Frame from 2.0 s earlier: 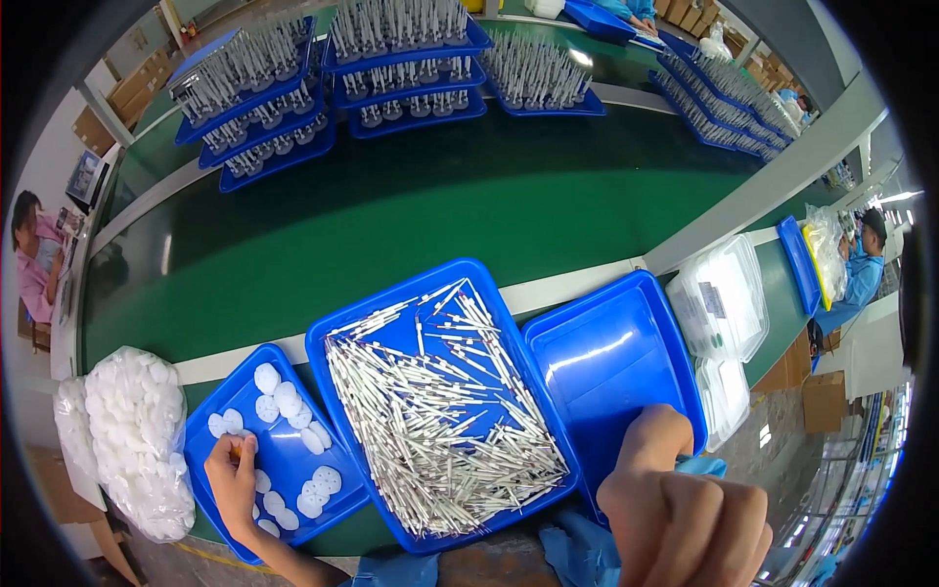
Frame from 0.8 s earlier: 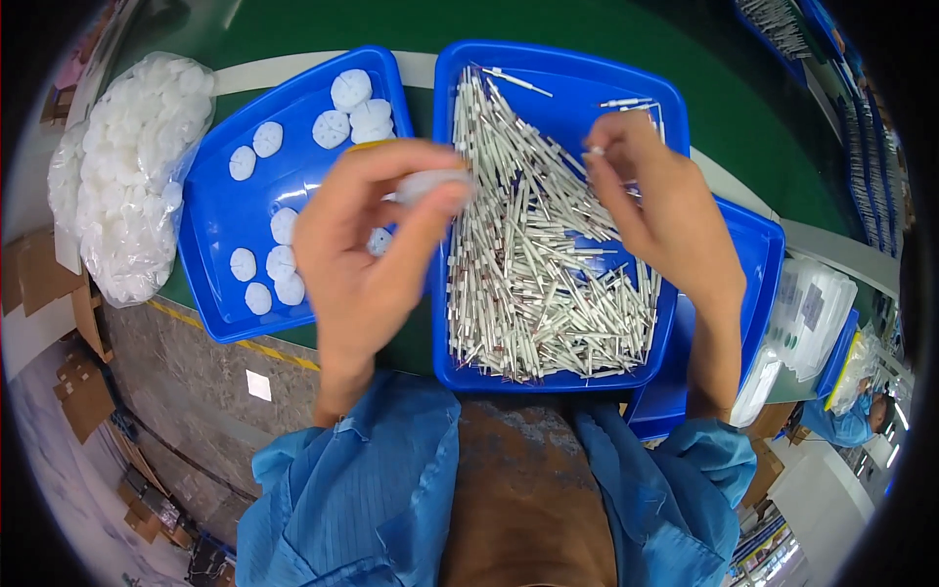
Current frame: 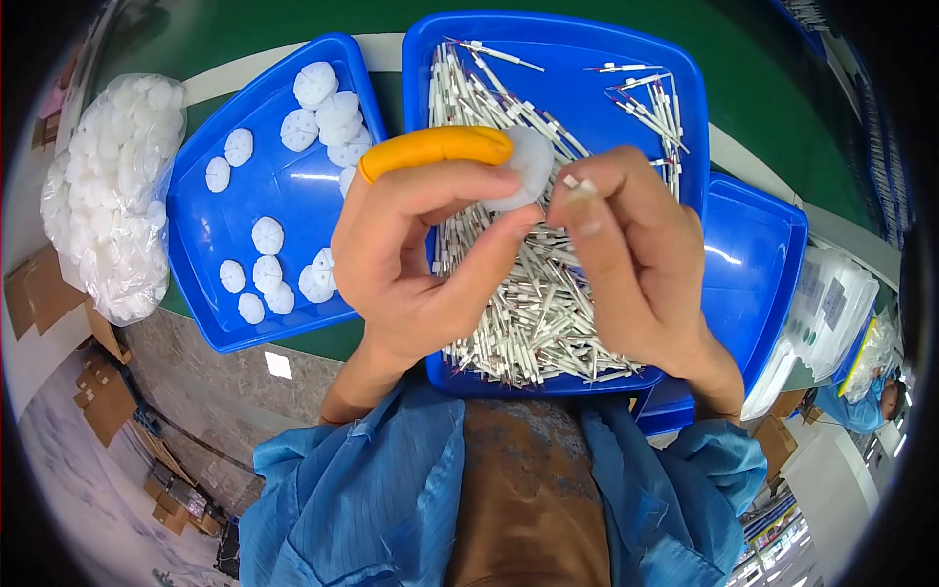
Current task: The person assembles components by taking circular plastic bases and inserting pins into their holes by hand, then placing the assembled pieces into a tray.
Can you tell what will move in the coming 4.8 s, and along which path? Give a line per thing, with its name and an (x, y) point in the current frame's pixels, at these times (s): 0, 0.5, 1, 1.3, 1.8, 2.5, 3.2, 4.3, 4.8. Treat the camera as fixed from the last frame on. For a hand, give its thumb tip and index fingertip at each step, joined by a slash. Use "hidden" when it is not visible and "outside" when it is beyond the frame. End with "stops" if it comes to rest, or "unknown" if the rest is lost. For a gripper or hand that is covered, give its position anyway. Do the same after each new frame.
round white plastic base: (521, 166) (509, 179) (501, 175) (508, 187) (505, 211) (529, 220) (470, 158) (505, 190) (539, 258)
white pin with wire tips: (578, 185) (592, 199) (558, 206) (555, 224) (547, 226) (511, 227) (478, 228) hidden hidden
white pin with wire tips: hidden hidden hidden hidden hidden hidden (581, 136) (566, 209) (562, 297)
left hand: (524, 226)/(487, 171) (497, 213)/(484, 154) (484, 212)/(458, 156) (501, 228)/(458, 168) (520, 300)/(469, 199) (536, 292)/(503, 231) (436, 174)/(444, 138) (520, 239)/(485, 169) (524, 330)/(474, 215)
right hand: (568, 217)/(558, 204) (560, 215)/(559, 174) (554, 227)/(554, 209) (551, 239)/(550, 229) (526, 278)/(515, 254) (568, 273)/(545, 234) (595, 168)/(599, 141) (543, 213)/(538, 207) (508, 282)/(522, 240)

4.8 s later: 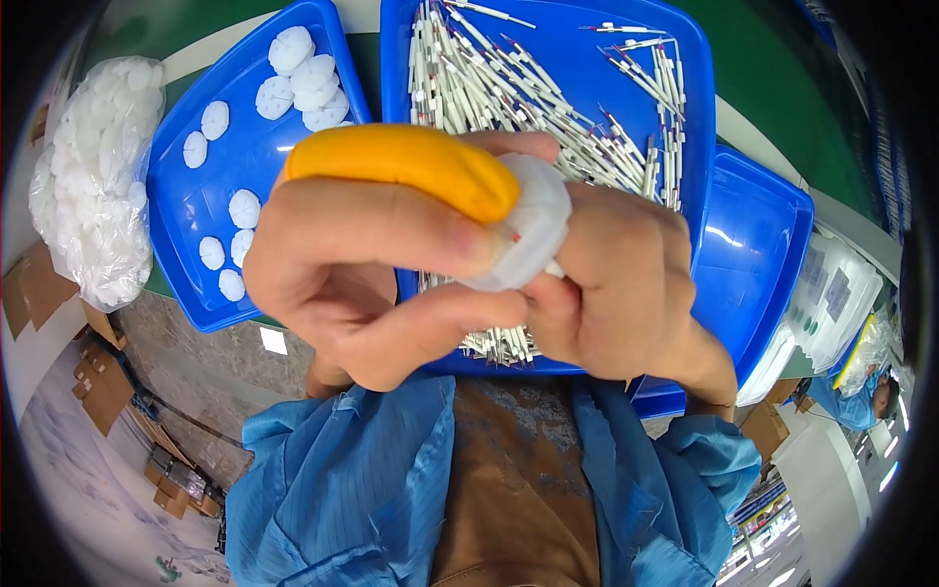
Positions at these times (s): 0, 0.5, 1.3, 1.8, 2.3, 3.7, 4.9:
round white plastic base: (525, 220) (520, 182) (429, 120) (438, 124) (429, 118) (452, 166) (497, 161)
white pin with wire tips: hidden hidden (458, 235) (462, 220) (466, 206) (453, 271) hidden
white pin with wire tips: (555, 269) (529, 246) (480, 205) (501, 167) (491, 180) (468, 260) hidden
white pin with wire tips: hidden hidden (513, 193) (608, 156) (588, 191) (499, 196) (533, 227)
left hand: (507, 304)/(450, 169) (519, 241)/(491, 201) (389, 168)/(395, 100) (454, 165)/(399, 111) (430, 160)/(382, 101) (444, 240)/(378, 153) (494, 204)/(474, 144)
right hand: (494, 249)/(509, 202) (551, 137)/(550, 156) (556, 208)/(549, 184) (535, 193)/(540, 133) (565, 218)/(545, 175) (487, 240)/(490, 201) (569, 101)/(572, 88)

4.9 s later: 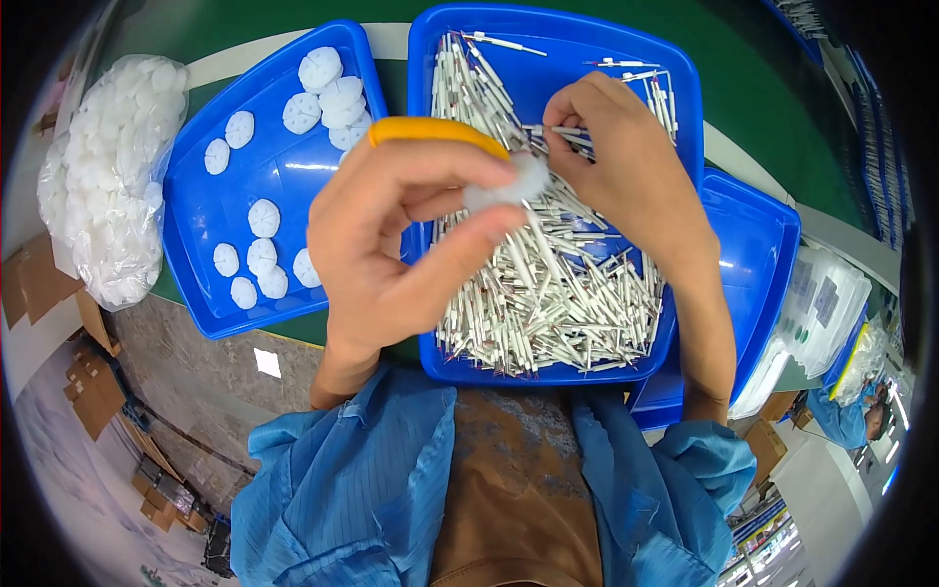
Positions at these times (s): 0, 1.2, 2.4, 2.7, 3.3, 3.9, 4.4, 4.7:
round white plastic base: (509, 182) (472, 176) (465, 143) (450, 140) (443, 144) (443, 146) (476, 176) (480, 174)
white pin with wire tips: (540, 239) (498, 264) hidden hidden hidden hidden hidden hidden
white pin with wire tips: (566, 134) (515, 201) (502, 182) (506, 187) (494, 216) (490, 214) (506, 247) (524, 248)
white pin with wire tips: hidden hidden hidden hidden (556, 112) (520, 159) (564, 226) (524, 189)
left hand: (506, 219)/(490, 166) (465, 233)/(426, 160) (472, 206)/(428, 171) (449, 192)/(401, 171) (383, 180)/(387, 117) (363, 178)/(403, 126) (421, 211)/(446, 156) (473, 236)/(437, 165)
right hand: (567, 130)/(570, 118) (520, 228)/(516, 213) (545, 197)/(531, 165) (500, 247)/(480, 205) (581, 128)/(585, 110) (523, 195)/(524, 165) (527, 226)/(533, 219) (532, 227)/(539, 211)

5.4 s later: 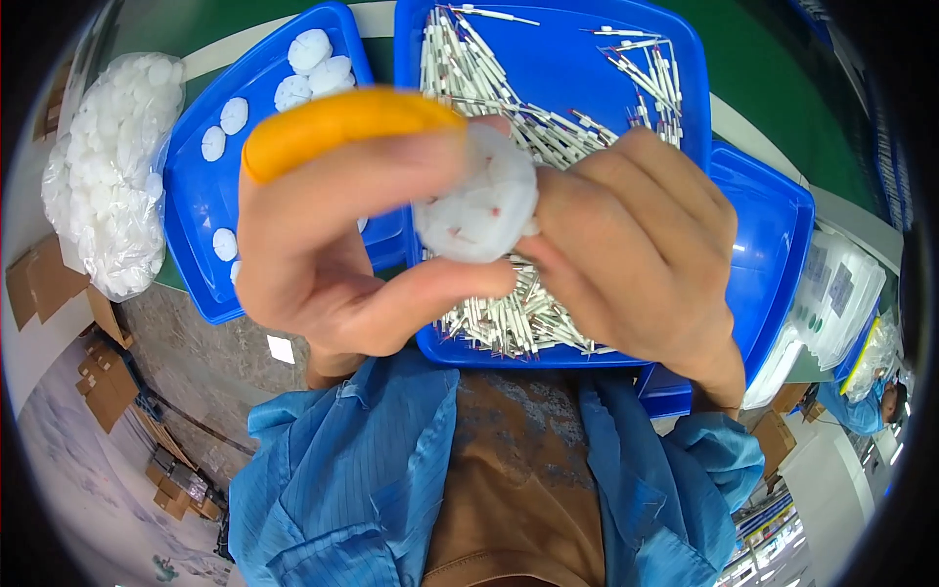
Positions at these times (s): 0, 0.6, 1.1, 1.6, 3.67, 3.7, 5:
round white plastic base: (478, 195) (497, 288) (742, 191) (724, 184) stops
round white plastic base: hidden (338, 216) (338, 216) (338, 216) (491, 130) (495, 129) (508, 166)
left hand: (506, 304)/(413, 152) (502, 365)/(472, 326) (424, 204)/(424, 166) (328, 135)/(313, 110) (487, 168)/(456, 103) (483, 165)/(453, 104) (518, 230)/(469, 162)
right hand: (524, 240)/(537, 193) (576, 258)/(567, 218) (784, 208)/(765, 205) (754, 181)/(774, 158) (556, 208)/(560, 208) (558, 209)/(561, 211) (550, 234)/(538, 185)

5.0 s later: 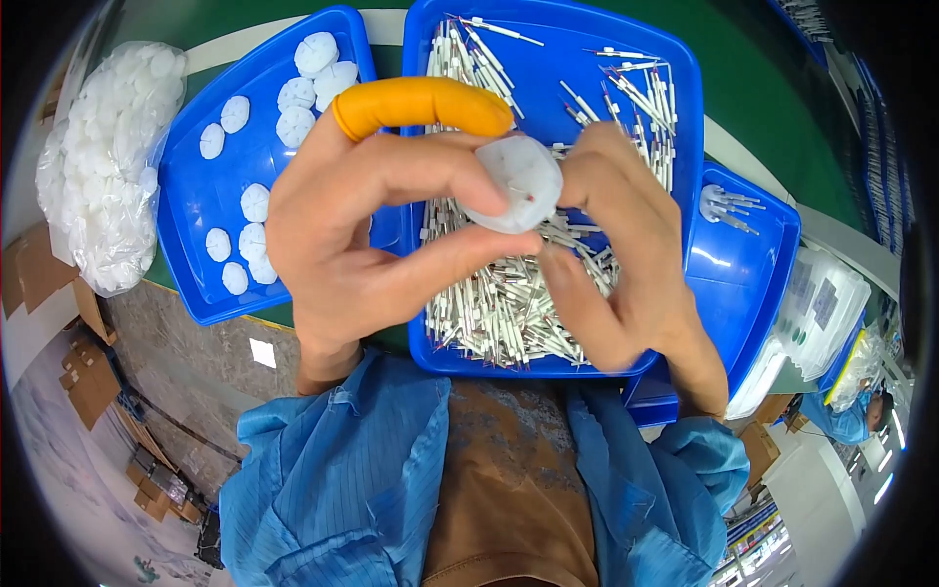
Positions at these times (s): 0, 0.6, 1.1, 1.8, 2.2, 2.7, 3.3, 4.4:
round white plastic base: (514, 183) (507, 181) (495, 180) (494, 174) (512, 177) (523, 189) (497, 186) (466, 156)
white pin with wire tips: hidden hidden hidden hidden hidden hidden (533, 242) (492, 240)
white pin with wire tips: hidden hidden hidden hidden hidden hidden (588, 127) (547, 211)
left hand: (518, 245)/(477, 178) (505, 227)/(484, 156) (505, 216)/(504, 157) (514, 221)/(488, 175) (526, 226)/(501, 202) (517, 234)/(516, 232) (522, 238)/(475, 170) (436, 196)/(436, 125)
right hand: (548, 250)/(540, 202) (536, 249)/(520, 208) (537, 239)/(529, 217) (545, 218)/(529, 189) (558, 218)/(523, 201) (560, 210)/(546, 186) (603, 135)/(613, 129) (540, 223)/(521, 189)

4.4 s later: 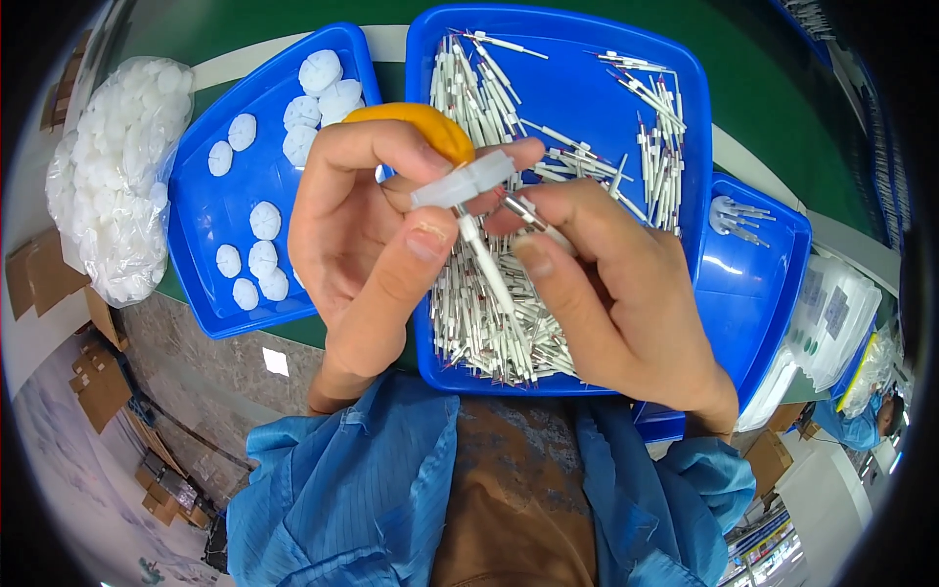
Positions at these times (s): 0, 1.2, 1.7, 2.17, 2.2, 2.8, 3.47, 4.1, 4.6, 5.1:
round white plastic base: (464, 181) (489, 206) (511, 175) (507, 185) (511, 188) (541, 218) (504, 179) (454, 129) (454, 133) (464, 190)
white pin with wire tips: (489, 267) (508, 302) (545, 257) hidden hidden hidden (511, 271) (471, 228) (466, 228) (505, 283)
white pin with wire tips: (549, 232) (540, 230) (564, 192) (547, 205) (552, 209) (554, 245) hidden hidden hidden hidden
white pin with wire tips: hidden hidden hidden hidden hidden hidden hidden (546, 174) (562, 213) (562, 234)
left hand: (431, 227)/(432, 150) (470, 270)/(443, 176) (451, 224)/(457, 148) (499, 249)/(478, 144) (507, 261)/(485, 146) (540, 307)/(501, 186) (448, 212)/(472, 150) (381, 171)/(415, 112) (384, 175)/(410, 118) (465, 269)/(429, 171)
right hand: (541, 245)/(522, 210) (527, 263)/(515, 244) (550, 237)/(545, 216) (538, 231)/(515, 214) (540, 232)/(517, 218) (557, 245)/(576, 216) (579, 130)/(595, 133) (543, 206)/(520, 172) (528, 213)/(529, 186) (518, 229)/(521, 204)

